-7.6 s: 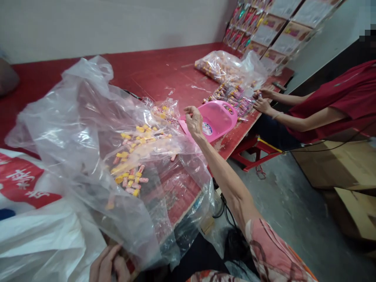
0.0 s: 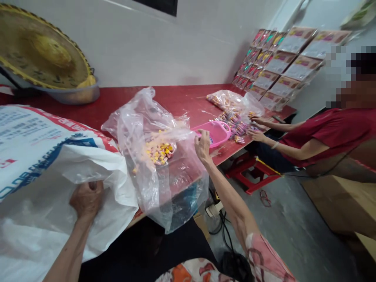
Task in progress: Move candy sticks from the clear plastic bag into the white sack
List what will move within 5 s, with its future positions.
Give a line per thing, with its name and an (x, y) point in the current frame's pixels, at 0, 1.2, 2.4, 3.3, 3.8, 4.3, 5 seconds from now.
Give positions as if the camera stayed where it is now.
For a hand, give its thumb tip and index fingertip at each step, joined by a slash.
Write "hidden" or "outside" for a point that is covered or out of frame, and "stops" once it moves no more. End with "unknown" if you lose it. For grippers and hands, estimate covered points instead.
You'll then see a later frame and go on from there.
bunch of yellow-capped candy sticks: hidden hidden (163, 184) (172, 197) (162, 186) (160, 170) (157, 185)
right hand: (196, 135)/(193, 132) (177, 165)/(173, 164) (167, 180)/(164, 178) (162, 166)/(155, 179) (174, 155)/(170, 151) (174, 155)/(172, 153) (181, 169)/(180, 171)

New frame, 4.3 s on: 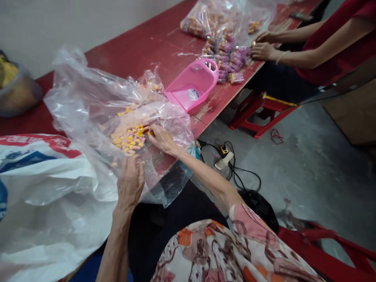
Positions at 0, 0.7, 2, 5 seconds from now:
clear plastic bag: (123, 125) (123, 125) (122, 119) (133, 117)
bunch of yellow-capped candy sticks: (135, 159) (134, 178) (119, 191) (128, 178)
left hand: (145, 164)/(147, 158) (132, 168)/(130, 168) (116, 186)/(114, 184) (134, 177)/(128, 178)
right hand: (151, 134)/(148, 133) (157, 149)/(159, 152) (151, 141)/(146, 139) (134, 177)/(130, 174)

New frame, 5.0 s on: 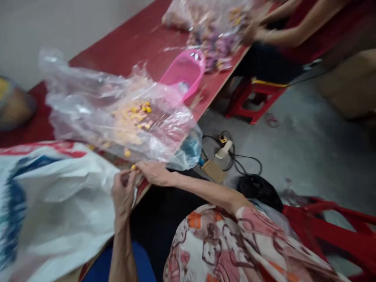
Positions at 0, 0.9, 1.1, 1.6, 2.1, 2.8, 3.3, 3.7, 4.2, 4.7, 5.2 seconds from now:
clear plastic bag: (126, 114) (144, 121) (135, 118) (132, 113) (130, 116) (129, 117) (131, 114) stops
bunch of yellow-capped candy sticks: (130, 172) (144, 170) (143, 170) (136, 172) (135, 176) (132, 176) (125, 180) (117, 183) (129, 175) (129, 174) (131, 176)
left hand: (136, 170)/(130, 172) (146, 171)/(141, 170) (146, 170)/(142, 170) (146, 174)/(141, 175) (139, 172)/(134, 176) (135, 182)/(133, 178) (130, 174)/(126, 173) (126, 173)/(118, 175) (131, 169)/(130, 172) stops
right hand: (136, 171)/(132, 169) (157, 148)/(152, 148) (157, 148)/(154, 149) stops

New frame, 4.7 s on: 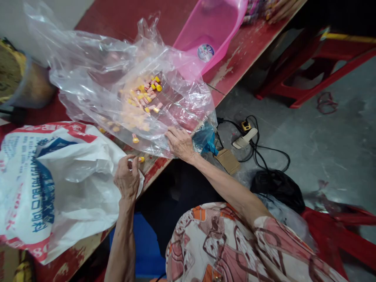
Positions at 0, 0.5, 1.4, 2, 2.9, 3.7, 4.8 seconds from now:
clear plastic bag: (135, 92) (133, 94) (134, 95) (134, 97) (130, 99) (130, 102) (131, 98)
left hand: (135, 157)/(134, 158) (136, 156)/(136, 159) (140, 156)/(136, 150) (127, 154)/(112, 149) (137, 155)/(129, 145) (134, 155)/(113, 144) (132, 154)/(122, 147)

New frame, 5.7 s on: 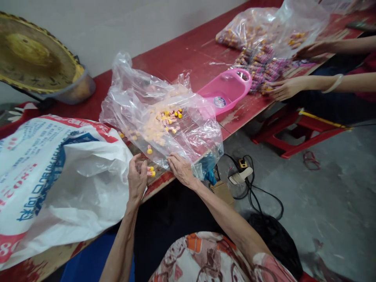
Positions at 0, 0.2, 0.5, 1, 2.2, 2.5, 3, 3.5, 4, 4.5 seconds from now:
bunch of yellow-capped candy sticks: (147, 170) (150, 171) (145, 173) (162, 176) (149, 172) (145, 170) (148, 171) (143, 167) stops
left hand: (145, 160)/(140, 155) (152, 163)/(147, 154) (140, 159)/(141, 158) (156, 163)/(155, 158) (149, 165)/(145, 163) (148, 164)/(146, 163) (150, 164)/(147, 165) (146, 163)/(142, 163) (144, 162)/(139, 162) (140, 160)/(139, 163)
right hand: (169, 160)/(165, 160) (168, 161)/(164, 161) (168, 160)/(165, 160) (159, 148)/(154, 154) (171, 152)/(166, 150) stops

